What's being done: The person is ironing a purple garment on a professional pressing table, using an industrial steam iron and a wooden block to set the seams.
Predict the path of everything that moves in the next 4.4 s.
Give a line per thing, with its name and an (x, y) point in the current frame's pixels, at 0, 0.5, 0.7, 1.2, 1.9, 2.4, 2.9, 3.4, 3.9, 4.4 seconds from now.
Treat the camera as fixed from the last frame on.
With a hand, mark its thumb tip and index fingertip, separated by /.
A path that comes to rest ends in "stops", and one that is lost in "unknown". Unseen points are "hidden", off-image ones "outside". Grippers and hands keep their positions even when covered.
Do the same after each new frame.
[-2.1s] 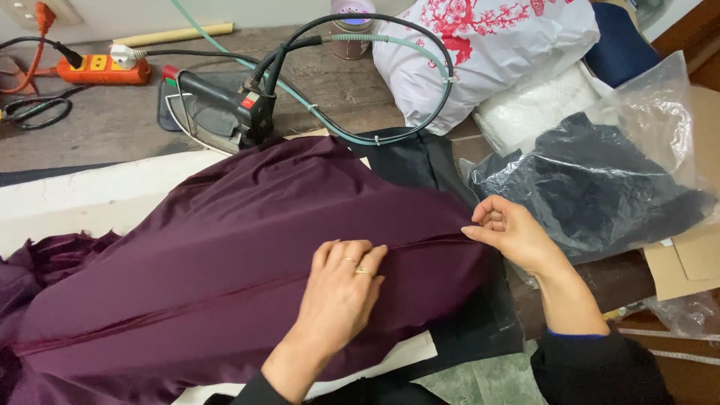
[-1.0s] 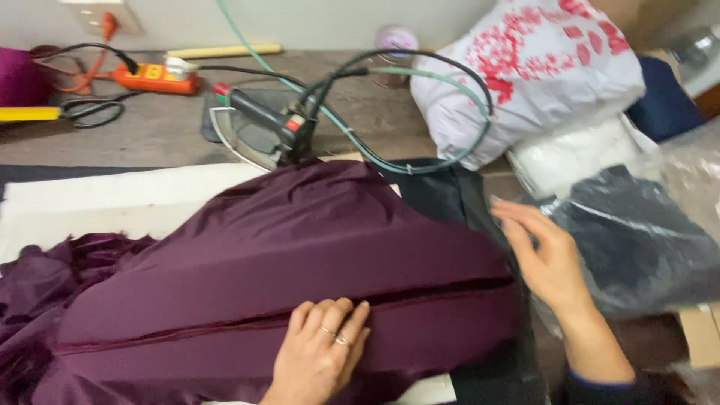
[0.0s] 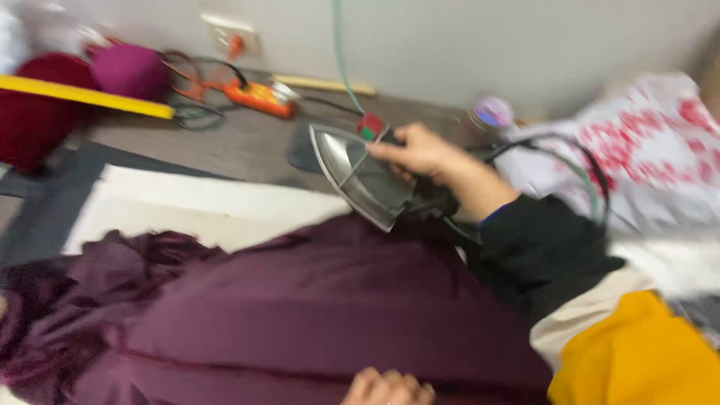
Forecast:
industrial steam iron: (380, 178) outside outside outside outside outside outside outside outside outside
left hand: (428, 397)/(431, 382) outside/(470, 399) outside/(551, 403) outside outside outside/(194, 391) (91, 387)/(105, 373) (60, 377)/(65, 356) outside outside
right hand: (367, 149)/(390, 160) (705, 358)/outside outside outside outside outside outside outside outside outside

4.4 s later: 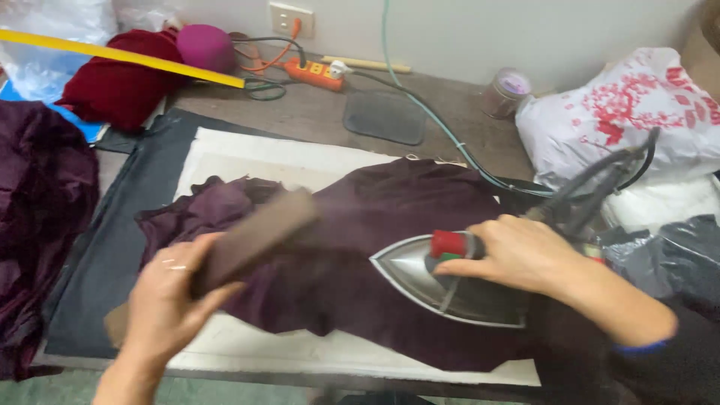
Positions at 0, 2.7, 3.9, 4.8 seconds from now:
purple garment: (360, 253) (360, 253) (420, 256) (402, 269)
industrial steam iron: (464, 276) (394, 122) stops
long wooden block: (214, 264) (108, 307) (133, 294) (133, 294)
left hand: (242, 288)/(221, 238) (145, 299)/(103, 298) (546, 300)/(556, 292) (303, 217)/(299, 221)
right hand: (436, 272)/(484, 266) (499, 201)/(488, 198) (572, 231)/(577, 219) (585, 260)/(591, 265)

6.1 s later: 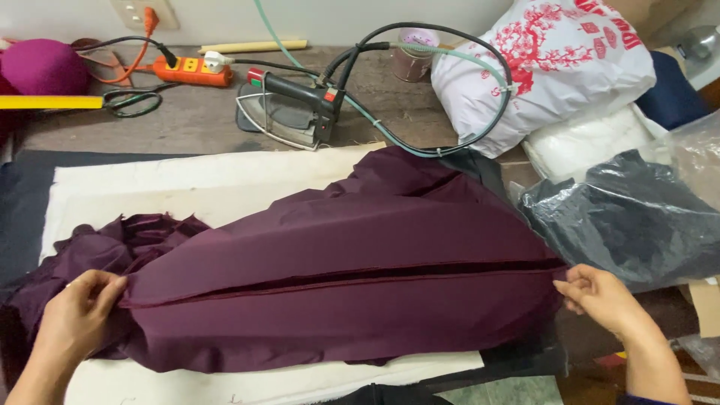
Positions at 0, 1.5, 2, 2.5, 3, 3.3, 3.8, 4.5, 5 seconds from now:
purple garment: (315, 270) (308, 283) stops
industrial steam iron: (289, 110) (280, 112) (286, 125) (455, 204) (501, 278) (426, 281) (247, 297) (287, 292) (464, 252)
long wooden block: (9, 354) (9, 354) (9, 354) (9, 354) (9, 354) (9, 354) (9, 354) outside (127, 319)
left hand: (122, 284)/(121, 291) (177, 306)/(180, 284) (179, 306)/(187, 290) (181, 305)/(174, 280) (232, 315)/(223, 290) (190, 319)/(185, 294) (74, 345)/(59, 325) outside (146, 349)/(116, 295)
right hand: (563, 286)/(572, 284) (288, 102)/(291, 82) (249, 108)/(277, 109) (444, 190)/(460, 190) (501, 284)/(504, 276) (408, 295)/(437, 282) (161, 320)/(232, 286) (221, 317)/(288, 285) (436, 236)/(467, 242)

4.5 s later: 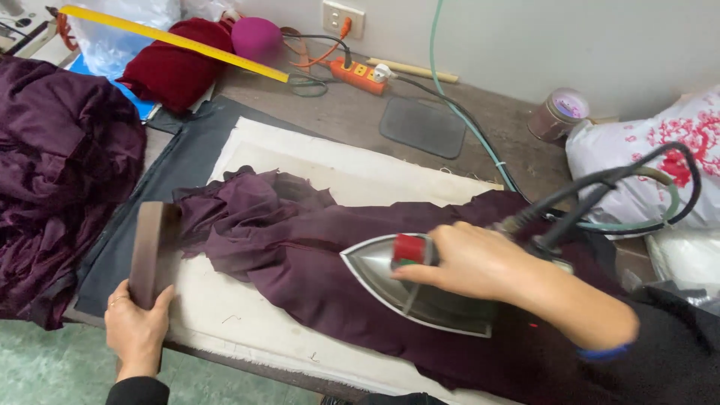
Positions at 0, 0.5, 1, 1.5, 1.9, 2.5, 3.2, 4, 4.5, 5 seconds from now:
purple garment: (411, 281) (411, 281) (411, 281) (411, 281) (411, 281) (407, 288) (434, 294) (420, 288) (423, 286) (427, 286)
industrial steam iron: (433, 279) (595, 312) (617, 233) (443, 144) (425, 138) (431, 140) stops
long wooden block: (150, 281) (297, 248) (492, 296) (231, 228) (123, 262) (128, 250) stops
left hand: (171, 290)/(129, 282) (313, 276)/(311, 226) (473, 316)/(496, 275) (255, 225)/(239, 189) (149, 251)/(114, 235) (388, 319)/(378, 324) (520, 310)/(504, 311) (307, 228)/(302, 224) (307, 223)/(301, 226) (316, 217)/(307, 221)
right hand: (392, 275)/(449, 272) (580, 286)/(609, 303) (608, 179)/(673, 220) (424, 121)/(443, 123) (418, 123)/(429, 112) (452, 251)/(463, 254) (626, 283)/(631, 276) (623, 369)/(636, 379) outside (550, 275)/(555, 258)

